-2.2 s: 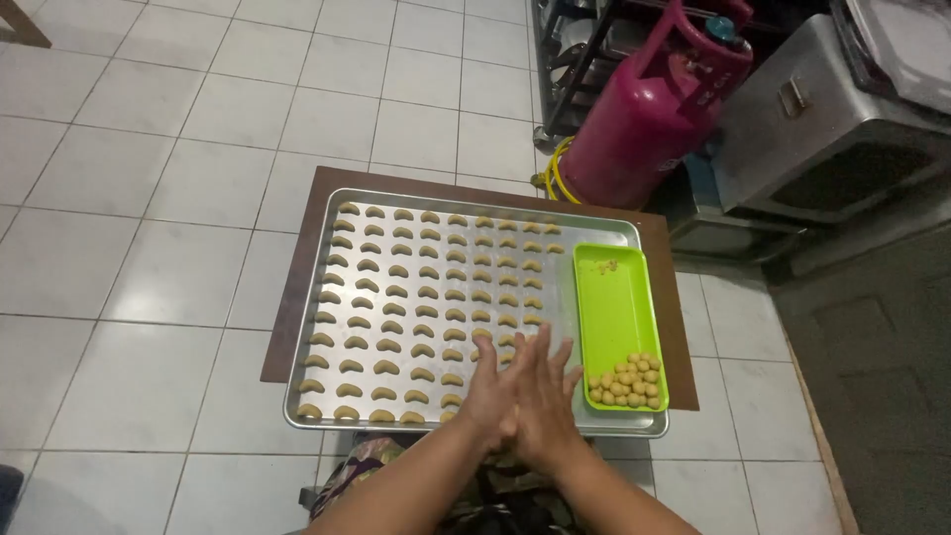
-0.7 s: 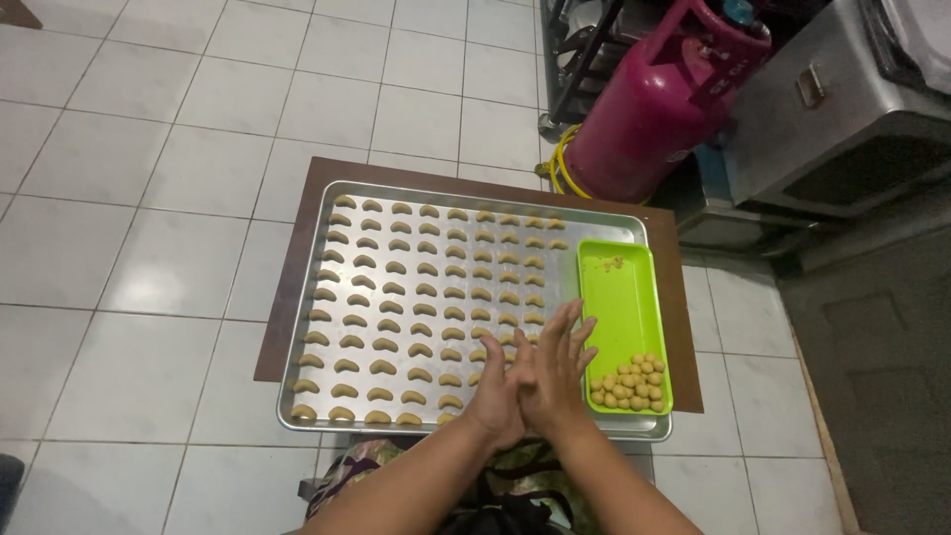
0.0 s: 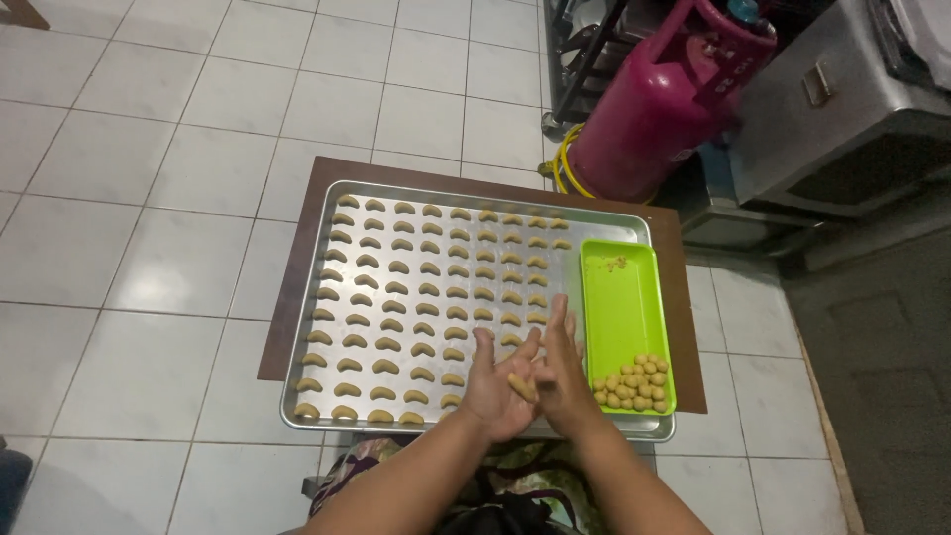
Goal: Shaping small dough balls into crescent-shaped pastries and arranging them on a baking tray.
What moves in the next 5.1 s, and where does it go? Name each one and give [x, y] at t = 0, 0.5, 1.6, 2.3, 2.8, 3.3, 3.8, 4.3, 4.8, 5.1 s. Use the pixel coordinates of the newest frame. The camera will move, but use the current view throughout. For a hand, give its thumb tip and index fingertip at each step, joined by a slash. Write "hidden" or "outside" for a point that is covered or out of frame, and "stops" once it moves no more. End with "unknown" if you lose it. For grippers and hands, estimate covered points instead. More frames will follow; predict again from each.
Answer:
small tan dough piece: [522, 386] [532, 391] [565, 268] stops
left hand: [469, 329]/[549, 328] [497, 330]/[526, 319] [501, 300]/[511, 300] [530, 314]/[536, 315] [542, 328]/[549, 337] [520, 326]/[581, 352] [499, 330]/[572, 325] [503, 332]/[569, 321] [497, 327]/[582, 308] [503, 329]/[571, 321]
right hand: [551, 373]/[556, 301] [533, 402]/[527, 386] [568, 274]/[567, 268] [619, 380]/[620, 365] [618, 398]/[619, 384] [571, 361]/[568, 321] [508, 402]/[543, 338] [520, 421]/[554, 329] [538, 371]/[559, 314] [539, 365]/[570, 309]

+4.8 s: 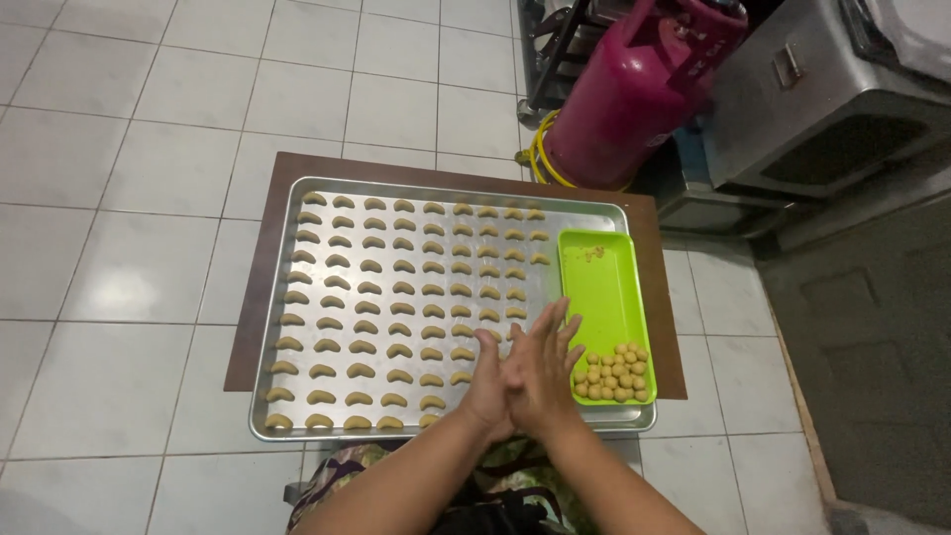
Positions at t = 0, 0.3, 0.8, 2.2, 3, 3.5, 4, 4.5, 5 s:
small tan dough piece: hidden hidden [518, 367] [542, 283] stops
left hand: [470, 327]/[556, 303] [476, 328]/[545, 316] [468, 317]/[527, 313] [498, 302]/[485, 293] [515, 323]/[516, 321] [480, 332]/[528, 317] [440, 341]/[520, 324] [441, 481]/[474, 352] [369, 369]/[458, 358]
right hand: [511, 370]/[533, 310] [513, 364]/[545, 304] [514, 387]/[516, 354] [575, 301]/[578, 286] [569, 375]/[573, 357] [491, 386]/[498, 326] [487, 386]/[496, 330] [457, 413]/[496, 336] [436, 401]/[461, 334]

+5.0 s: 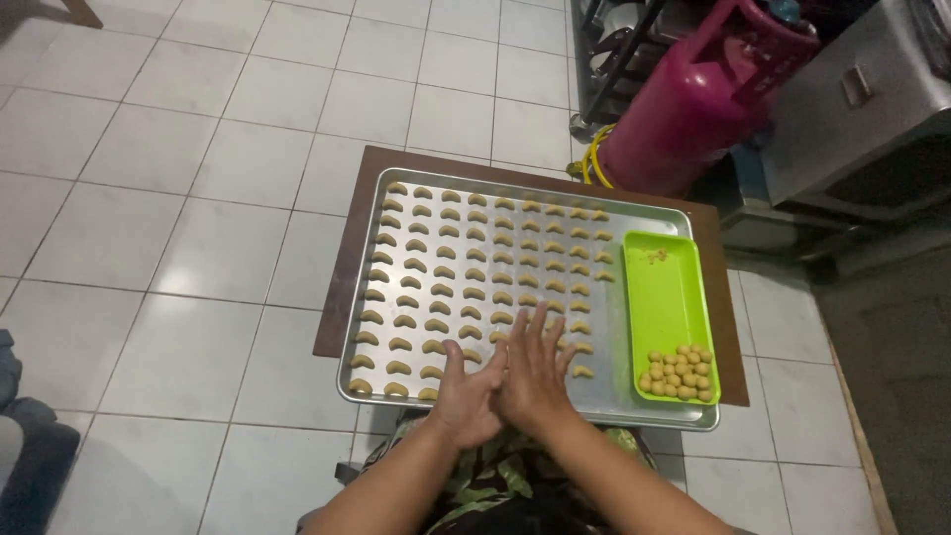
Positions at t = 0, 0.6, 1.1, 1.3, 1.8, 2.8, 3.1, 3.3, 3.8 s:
left hand: [440, 339]/[523, 336] [439, 339]/[509, 334] [437, 334]/[514, 324] [441, 336]/[509, 325] [443, 340]/[518, 332] [439, 340]/[510, 330] [436, 343]/[506, 334] [438, 342]/[503, 325] [430, 341]/[494, 326]
right hand: [494, 379]/[523, 314] [450, 424]/[477, 343] [486, 355]/[527, 301] [447, 420]/[477, 337] [482, 368]/[524, 304] [491, 366]/[530, 308] [483, 365]/[516, 308] [448, 430]/[478, 339] [485, 361]/[522, 297]

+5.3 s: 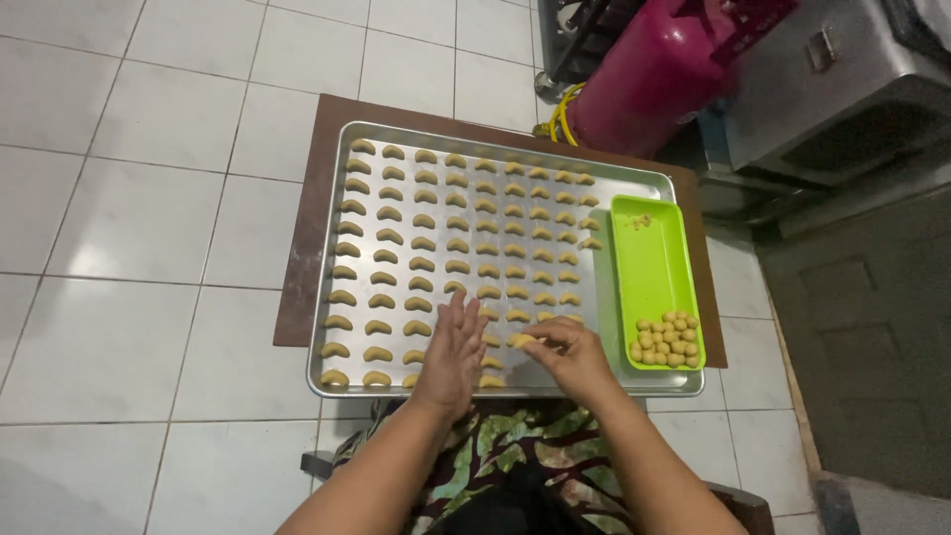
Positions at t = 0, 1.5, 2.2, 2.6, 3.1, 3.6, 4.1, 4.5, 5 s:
small tan dough piece: [522, 340] [524, 360] hidden hidden hidden hidden hidden hidden hidden
left hand: [438, 299]/[458, 288] [485, 330]/[504, 325] [473, 296]/[545, 320] [446, 321]/[505, 311] [467, 313]/[552, 314] [532, 290]/[606, 285] [546, 301]/[622, 311] [536, 302]/[590, 293] [521, 292]/[607, 287]
right hand: [524, 348]/[524, 334] [628, 326]/[633, 326] [515, 331]/[519, 271] [438, 417]/[455, 321] [511, 344]/[548, 276] [543, 393]/[590, 304] [614, 333]/[645, 264] [589, 334]/[633, 276] [545, 374]/[572, 302]

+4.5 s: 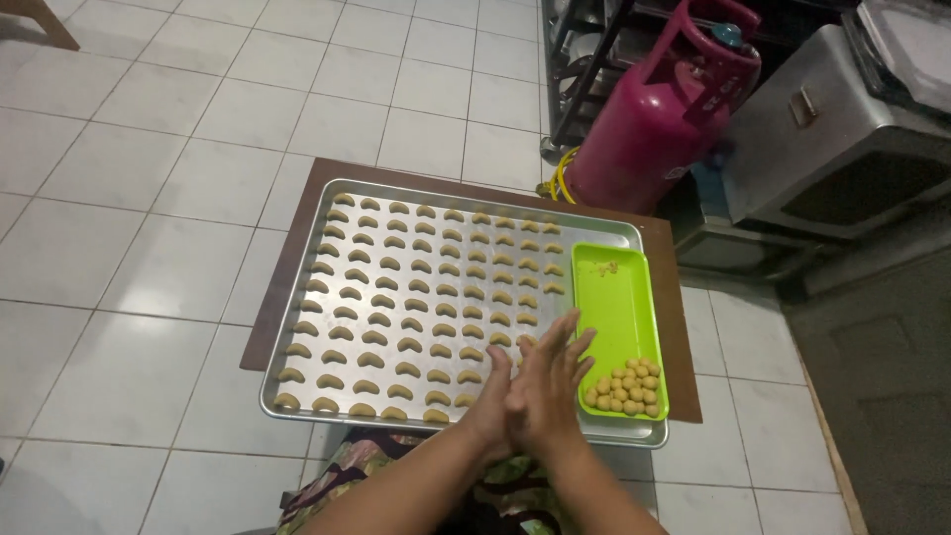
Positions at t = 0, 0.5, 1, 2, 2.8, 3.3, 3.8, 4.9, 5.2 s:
small tan dough piece: hidden hidden hidden hidden hidden hidden [501, 377] [504, 401] [498, 404]
left hand: [478, 344]/[543, 338] [465, 334]/[551, 332] [460, 339]/[536, 342] [457, 336]/[531, 332] [467, 331]/[534, 313] [464, 336]/[521, 333] [451, 335]/[525, 333] [445, 303]/[455, 297] [457, 312]/[458, 305]
right hand: [516, 376]/[563, 320] [484, 416]/[519, 346] [513, 365]/[552, 305] [516, 371]/[548, 312] [509, 372]/[538, 314] [506, 362]/[538, 308] [551, 364]/[554, 316] [506, 411]/[510, 398] [503, 412]/[504, 401]

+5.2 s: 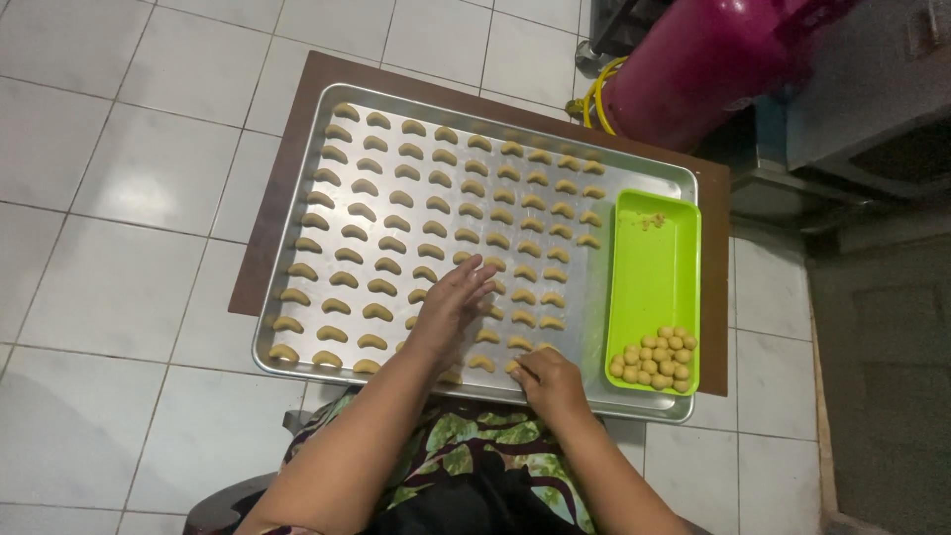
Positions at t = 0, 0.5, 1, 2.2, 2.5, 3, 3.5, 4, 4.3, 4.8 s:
left hand: [480, 267]/[479, 256] [491, 281]/[494, 270] [522, 290]/[522, 280] [488, 309]/[571, 311] [472, 307]/[551, 308] [491, 312]/[561, 299] [477, 311]/[551, 313] [491, 308]/[560, 296] [482, 310]/[560, 308] [475, 297]/[579, 295]
right hand: [514, 373]/[516, 361] [649, 342]/[656, 330] [639, 319]/[645, 328] [532, 364]/[574, 282] [519, 356]/[568, 296] [483, 427]/[533, 318] [529, 349]/[577, 290] [482, 414]/[537, 318] [495, 369]/[551, 296] [513, 384]/[538, 308]

